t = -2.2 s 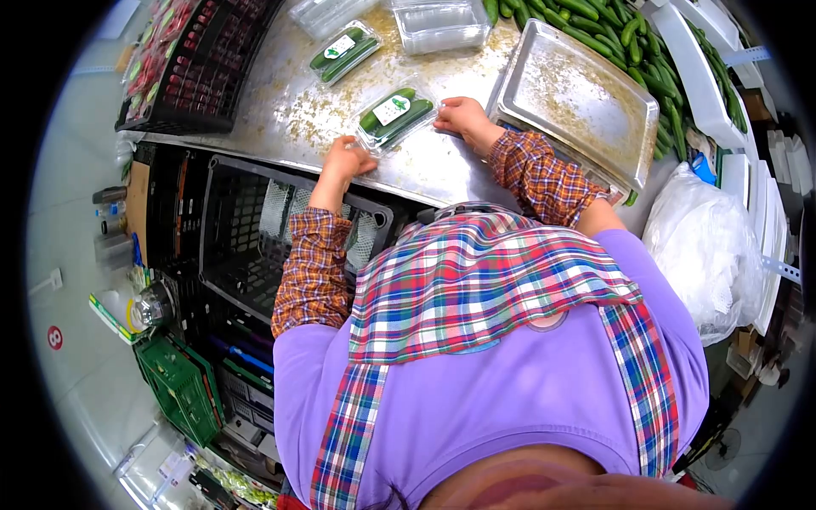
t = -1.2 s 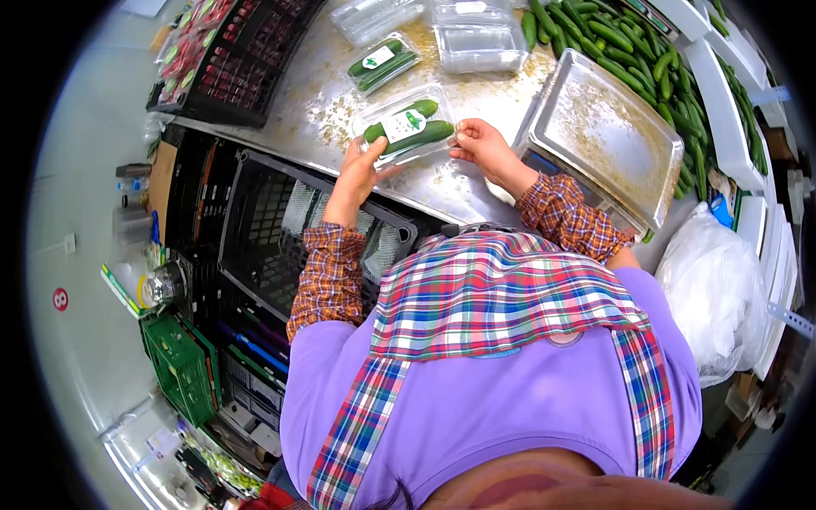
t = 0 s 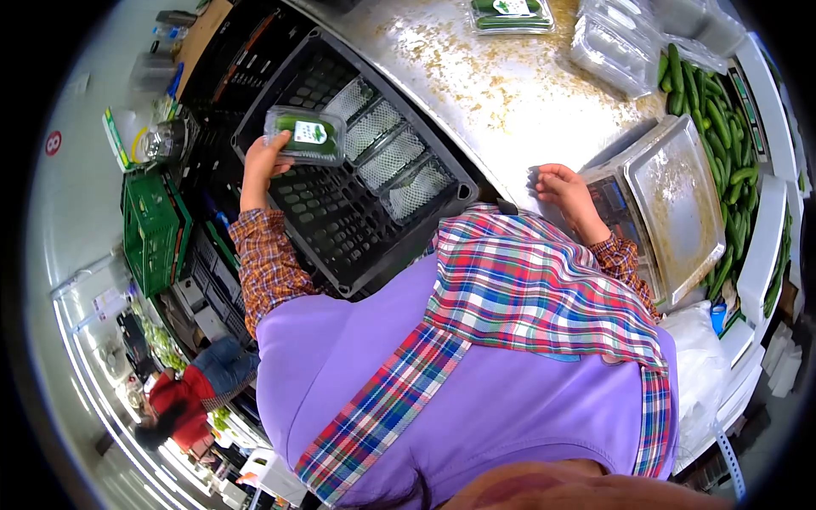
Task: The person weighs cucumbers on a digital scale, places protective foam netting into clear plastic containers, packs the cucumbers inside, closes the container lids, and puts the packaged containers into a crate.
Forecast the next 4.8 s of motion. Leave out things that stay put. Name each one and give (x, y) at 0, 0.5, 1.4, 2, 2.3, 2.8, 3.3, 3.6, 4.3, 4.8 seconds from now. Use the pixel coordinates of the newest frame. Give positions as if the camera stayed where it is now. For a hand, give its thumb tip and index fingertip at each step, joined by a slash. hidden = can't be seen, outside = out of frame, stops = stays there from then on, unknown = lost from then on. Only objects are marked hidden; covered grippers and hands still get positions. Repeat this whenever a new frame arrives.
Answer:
clear labelled container of cucumbers: (306, 135) (338, 114) outside stops
clear labelled container of cucumbers: (511, 13) (511, 13) (530, 15) (475, 2) outside outside outside stops
long dark cucumber: hidden hidden hidden hidden hidden hidden (738, 244) (736, 267) stops
slender green cucumber: hidden hidden hidden hidden hidden hidden (750, 161) (747, 155) (745, 152) (764, 182)
left hand: (287, 129)/(290, 136) (302, 99)/(311, 110) (544, 39)/(543, 17) (515, 22)/(530, 7) (551, 6)/outside (705, 109)/(703, 104) (740, 178)/(742, 182) (739, 178)/(746, 183) (730, 173)/(744, 178) (773, 192)/(765, 179)
right hand: (545, 176)/(540, 170) (568, 200)/(564, 194) (588, 230)/(586, 222) (641, 296)/(643, 287) (693, 362)/(699, 354) (721, 311)/(722, 307) (735, 257)/(743, 258) (731, 282)/(733, 286) (724, 293)/(717, 292) (727, 294)/(720, 291)

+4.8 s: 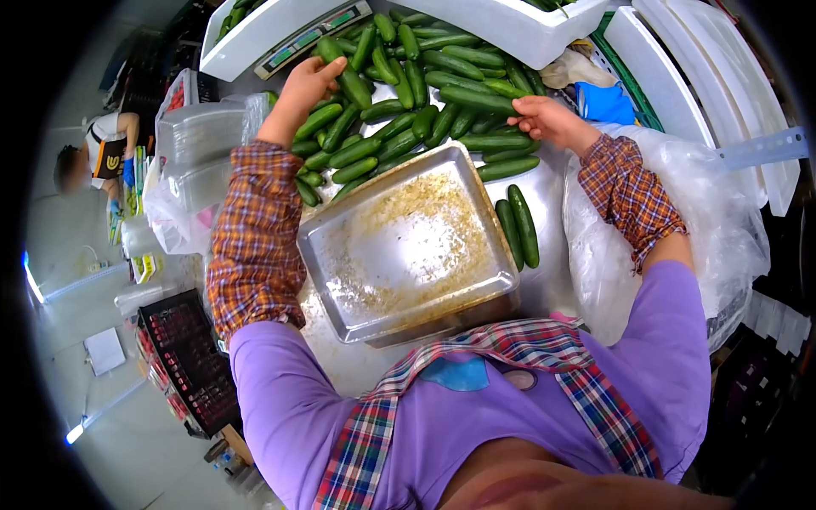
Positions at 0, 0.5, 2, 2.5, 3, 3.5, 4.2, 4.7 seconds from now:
short glossy cucumber: hidden hidden (356, 243) (363, 260) stops
long dark cucumber: (479, 99) (472, 108) (394, 230) (381, 257) (381, 257) (381, 257) (393, 269) (391, 258)
left hand: (345, 62)/(341, 68) (413, 96)/(404, 89) (356, 273)/(355, 257) (349, 289)/(346, 274) (278, 307)/(279, 293) (301, 290)/(305, 282) (291, 203)/(273, 199) (284, 204)/(281, 205)
right hand: (513, 101)/(513, 110) (502, 118)/(503, 115) (411, 241)/(419, 250) (410, 244)/(427, 238) (408, 232)/(437, 234) (392, 247)/(383, 240) (401, 269)/(381, 265) (398, 173)/(390, 171)

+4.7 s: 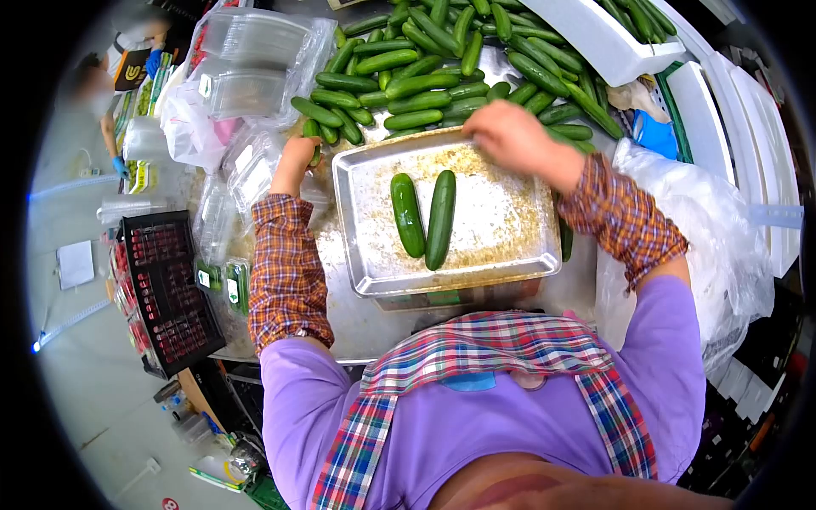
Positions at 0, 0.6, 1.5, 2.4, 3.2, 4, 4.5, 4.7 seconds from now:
long dark cucumber: (440, 219) (440, 219) (440, 219) (363, 286) (491, 357) hidden hidden hidden
thick green cucumber: (464, 108) (464, 109) (486, 212) (434, 203) (446, 215) stops
left hand: (321, 139)/(315, 140) (309, 148)/(299, 138) (412, 248)/(399, 245) (353, 294)/(378, 288) (474, 380)/(497, 380) (475, 360)/(476, 360) (487, 375)/(486, 373) (487, 383)/(485, 381)
right hand: (478, 136)/(469, 131) (482, 108)/(480, 91) (487, 181)/(475, 166) (419, 177)/(427, 168) (486, 335)/(490, 329) (567, 112)/(556, 90) (696, 270)/(704, 267) (691, 335)/(690, 335)

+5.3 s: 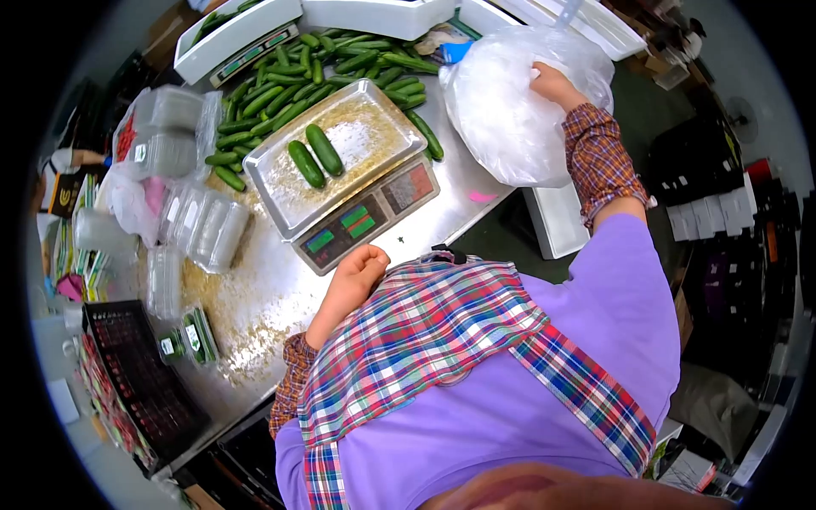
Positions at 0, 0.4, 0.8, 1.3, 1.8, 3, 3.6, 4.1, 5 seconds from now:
white foam net: hidden hidden (545, 88) (368, 216) (364, 217) (339, 218) (358, 223) (346, 233) (301, 334)
clear labelled clamshell container: hidden hidden hidden hidden hidden hidden (193, 211) (192, 270) (265, 319)
left hand: (385, 256)/(388, 261) (383, 246)/(384, 251) (366, 215)/(368, 211) (368, 213)/(361, 210) (353, 207)/(353, 211) (252, 214)/(272, 198) (189, 223)/(186, 225) (230, 287)/(226, 288) (302, 343)/(279, 322)
right hand: (536, 82)/(533, 64) (521, 79)/(524, 76) (545, 58)/(539, 54) (365, 189)/(359, 190) (373, 185)/(369, 180) (347, 153)/(341, 164) (361, 179)/(354, 188) (348, 184)/(335, 200) (284, 289)/(282, 295)

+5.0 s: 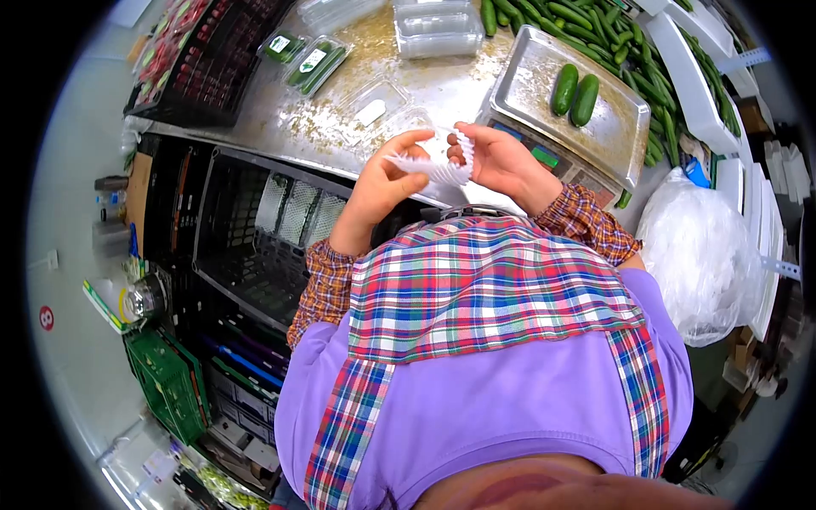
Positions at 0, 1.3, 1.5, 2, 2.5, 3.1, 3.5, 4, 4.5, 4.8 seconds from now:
short glossy cucumber: (564, 89) (564, 89) (564, 89) (564, 89) (564, 89) (564, 89) (564, 89) (583, 86) (578, 87) (552, 87)
thick green cucumber: (584, 99) (584, 99) (584, 99) (584, 99) (584, 99) (577, 52) (602, 96) (594, 85) (585, 75) (560, 103)
white foam net: (436, 167) (404, 145) (411, 142) (437, 131) stops
left hand: (424, 173)/(426, 137) (385, 168)/(374, 162) (390, 154)/(391, 141) (421, 142)/(443, 128) (426, 137)/(430, 122) (415, 149)/(416, 140) (415, 144)/(417, 137) unknown
right hand: (463, 125)/(452, 125) (424, 129)/(422, 117) (437, 121)/(431, 110) (605, 85)/(567, 61) (603, 85)/(583, 57) (581, 72)/(586, 60) (592, 85)/(599, 91) (572, 95)/(601, 57) (572, 94)/(589, 75) (548, 104)/(544, 73)

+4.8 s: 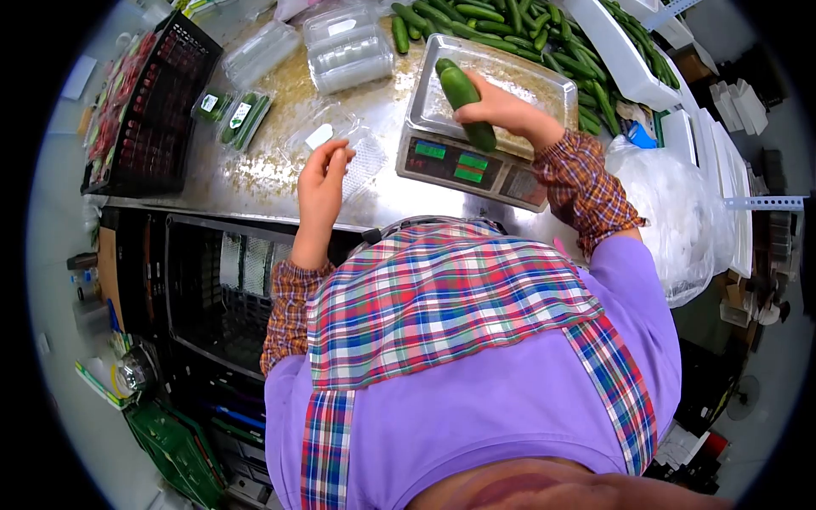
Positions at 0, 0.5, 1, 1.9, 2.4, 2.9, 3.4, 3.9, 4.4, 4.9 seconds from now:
short glossy cucumber: (456, 94) (390, 166) (388, 161) (320, 182) (328, 171) (328, 171) (328, 171) (327, 162) (321, 145) (318, 146)
thick green cucumber: (468, 108) (430, 160) (424, 157) (329, 194) (340, 184) (340, 184) (340, 184) (336, 177) (327, 164) (320, 163)
clear labelled clamshell container: (337, 144) (337, 144) (337, 144) (337, 144) (337, 144) (331, 157) (349, 171) (341, 160) (333, 151) (334, 155)
left hand: (343, 153)/(347, 145) (392, 149)/(382, 131) (400, 188)/(399, 179) (364, 257)/(367, 249) (346, 222)/(351, 212) (277, 164)/(280, 167) (314, 199)/(303, 183) (303, 180)/(281, 166) (302, 188)/(301, 184) (292, 188)/(293, 188)
right hand: (458, 112)/(452, 81) (443, 135)/(390, 143) (436, 128)/(392, 134) (351, 183)/(322, 172) (377, 156)/(372, 150) (372, 176)/(376, 169) (375, 162)/(372, 149) (361, 152)/(371, 146) (367, 154)/(369, 149) (364, 164)/(366, 163)

